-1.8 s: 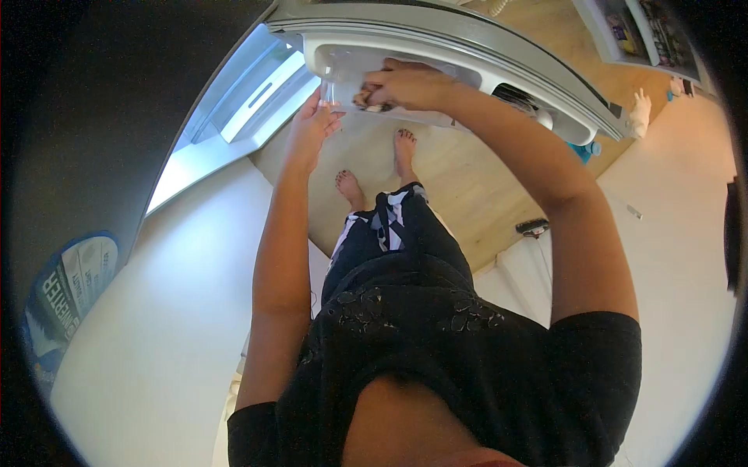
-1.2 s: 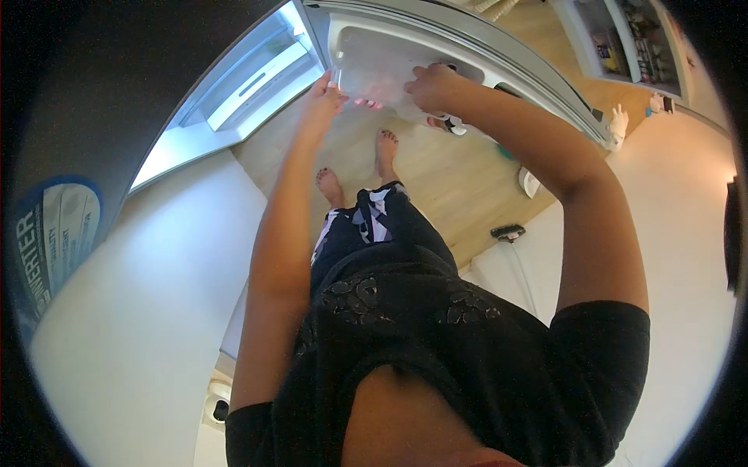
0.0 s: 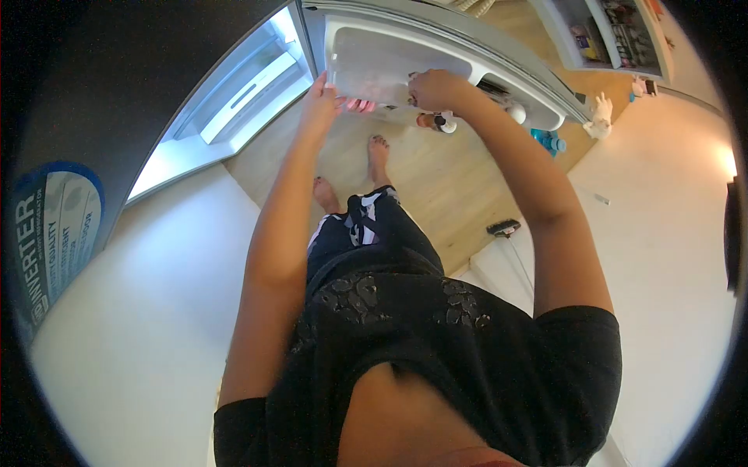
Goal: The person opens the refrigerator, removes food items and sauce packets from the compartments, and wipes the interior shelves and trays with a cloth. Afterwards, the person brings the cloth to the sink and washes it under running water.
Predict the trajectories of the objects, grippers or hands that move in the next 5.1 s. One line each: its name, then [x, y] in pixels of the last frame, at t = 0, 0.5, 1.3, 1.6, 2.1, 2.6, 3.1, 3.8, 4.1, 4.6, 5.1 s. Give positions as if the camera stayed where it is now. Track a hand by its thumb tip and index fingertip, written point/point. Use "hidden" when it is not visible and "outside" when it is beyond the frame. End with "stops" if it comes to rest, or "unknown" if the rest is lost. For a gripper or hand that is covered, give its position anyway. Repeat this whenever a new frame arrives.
patterned cloth: [415, 89] [431, 121] [442, 195] [415, 131] [363, 73] [399, 80] [403, 76] [356, 68] [353, 67] [338, 83] [303, 77]
left hand: [331, 82]/[325, 75] [330, 80]/[323, 72] [328, 82]/[325, 68] [329, 81]/[323, 67] [329, 83]/[327, 73] [329, 82]/[323, 69] [330, 82]/[325, 70] [331, 84]/[328, 72] [334, 82]/[330, 70] [330, 84]/[322, 69] [326, 87]/[266, 61]
right hand: [420, 104]/[425, 96] [469, 129]/[445, 119] [445, 198]/[446, 190] [438, 141]/[434, 129] [396, 91]/[381, 71] [421, 96]/[410, 75] [421, 89]/[400, 71] [378, 69]/[360, 58] [369, 70]/[354, 61] [347, 81]/[335, 71] [343, 80]/[317, 66]

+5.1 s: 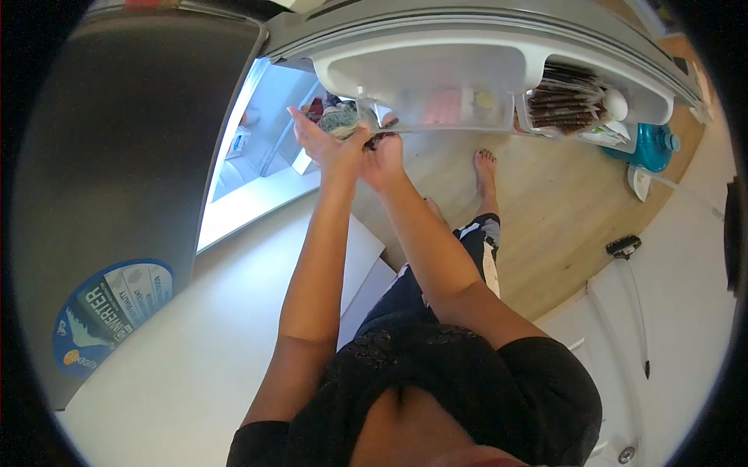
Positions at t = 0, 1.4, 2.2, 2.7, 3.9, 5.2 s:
patterned cloth: [339, 119] [496, 141] [490, 135] [480, 127] [376, 96] [620, 148]
left hand: [365, 127]/[291, 114] [370, 126]/[310, 108] [363, 123]/[327, 120] [366, 124]/[349, 117] [346, 100]/[311, 97] [306, 151]/[307, 144]
right hand: [390, 110]/[351, 104] [504, 139]/[505, 127] [501, 167]/[506, 143] [495, 142]/[484, 115] [384, 142]/[374, 97] [661, 192]/[644, 130]

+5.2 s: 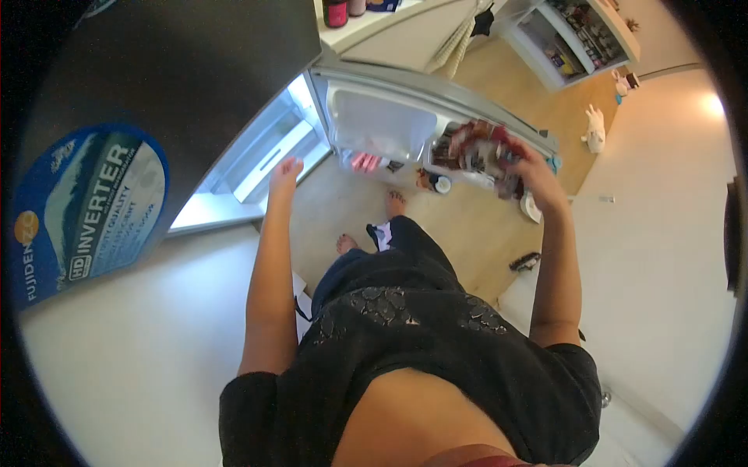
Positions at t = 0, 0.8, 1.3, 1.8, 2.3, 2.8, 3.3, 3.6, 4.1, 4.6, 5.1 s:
patterned cloth: [485, 152] [350, 115] [424, 135] [446, 171] [464, 204] [428, 205] [438, 205] [438, 204] [439, 206] [437, 223] [436, 223]
stack of brown sauce packets: [445, 146] [445, 146] [445, 146] [445, 146] [445, 146] [459, 141] [454, 141] [447, 141] [455, 140] [434, 175] [429, 178]
left hand: [301, 160]/[294, 159] [340, 165]/[340, 143] [339, 170]/[346, 139] [350, 168]/[354, 142] [464, 208]/[466, 177] [419, 172]/[422, 180] [437, 174]/[439, 172] [435, 176]/[438, 173] [439, 176]/[441, 173] [436, 192]/[427, 179] [421, 188]/[423, 177]
right hand: [505, 164]/[497, 144] [374, 128]/[367, 120] [437, 138]/[439, 132] [544, 221]/[544, 222] [467, 215]/[473, 201] [481, 153]/[473, 130] [462, 153]/[460, 123] [459, 159]/[455, 127] [467, 154]/[464, 130] [441, 194]/[446, 151] [436, 201]/[438, 157]

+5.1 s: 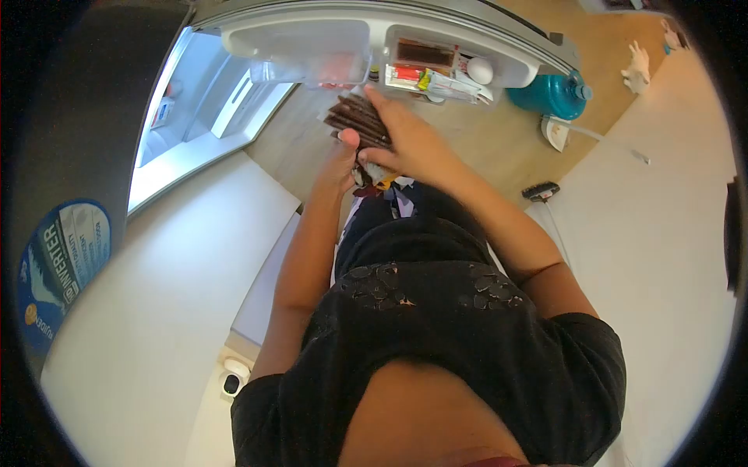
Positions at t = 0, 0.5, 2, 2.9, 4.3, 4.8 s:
patterned cloth: [376, 179] [307, 162] [312, 175] [331, 180] [365, 160] [364, 161]
stack of brown sauce packets: [359, 120] [300, 61] [319, 66] stops
flat brown sauce packet: [425, 53] [425, 53] [316, 44] [325, 43] stops
white egg: [479, 70] [479, 70] [479, 70] [327, 75] [269, 71] [269, 71]
left hand: [341, 138]/[370, 111] [288, 118]/[285, 101] [292, 131]/[304, 124] [334, 139]/[339, 136] [376, 119]/[381, 116] [367, 117]/[373, 116]
right hand: [370, 153]/[372, 88] [320, 84]/[312, 44] [345, 64]/[343, 48] [334, 89]/[332, 59] [460, 92]/[444, 62] [453, 99]/[454, 69]

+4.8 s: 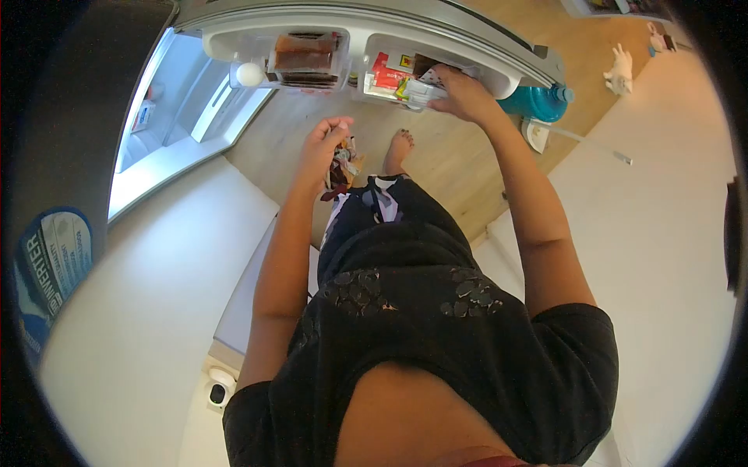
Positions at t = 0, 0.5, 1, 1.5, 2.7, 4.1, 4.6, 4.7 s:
patterned cloth: [341, 168] [337, 171] [318, 174] [312, 194] [311, 139] stops
bunch of white and green sachets: [423, 89] [416, 101] [417, 104] [427, 99] [430, 84] [434, 101] [487, 113] [492, 111]
cream-colored sachet: hidden hidden hidden hidden [392, 100] [396, 100] [374, 68] [388, 74]
left hand: [344, 124]/[351, 123] [333, 127]/[342, 126] [311, 132]/[322, 130] [331, 149]/[330, 131] [370, 109]/[371, 104] stops
right hand: [432, 104]/[434, 75] [422, 117]/[420, 88] [421, 121]/[420, 97] [429, 110]/[433, 93] [424, 86]/[435, 70] [434, 123]/[430, 101] [483, 112]/[482, 100] [491, 108]/[487, 95]

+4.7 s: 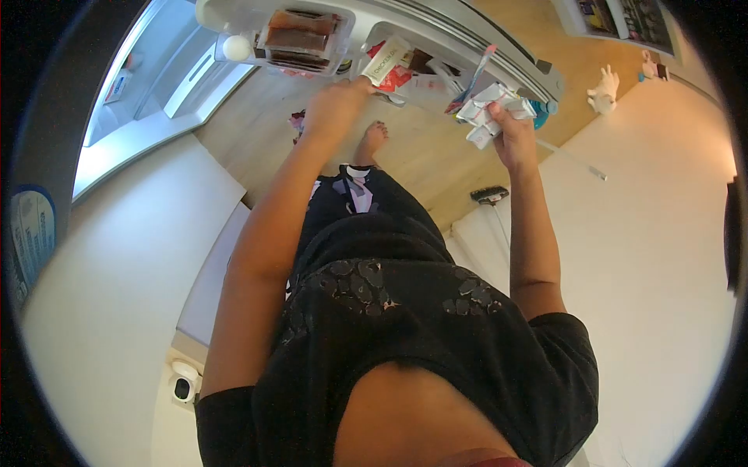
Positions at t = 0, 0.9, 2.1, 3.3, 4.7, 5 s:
patterned cloth: [298, 123] hidden [326, 142] [340, 172] [274, 124] [287, 123]
bunch of white and green sachets: [491, 109] [271, 30] [271, 46] stops
few brown and white packets: [430, 70] hidden [431, 71] [442, 80] [276, 21] [291, 24]
left hand: [363, 93]/[365, 87] [318, 112]/[316, 98] [335, 101]/[332, 97] [351, 120]/[354, 115] [268, 64]/[271, 66] [277, 64]/[282, 66]
right hand: [493, 105]/[488, 93] [291, 47]/[311, 27] [418, 76]/[447, 62] [439, 87]/[451, 69] [300, 60]/[284, 29] [368, 79]/[367, 57]

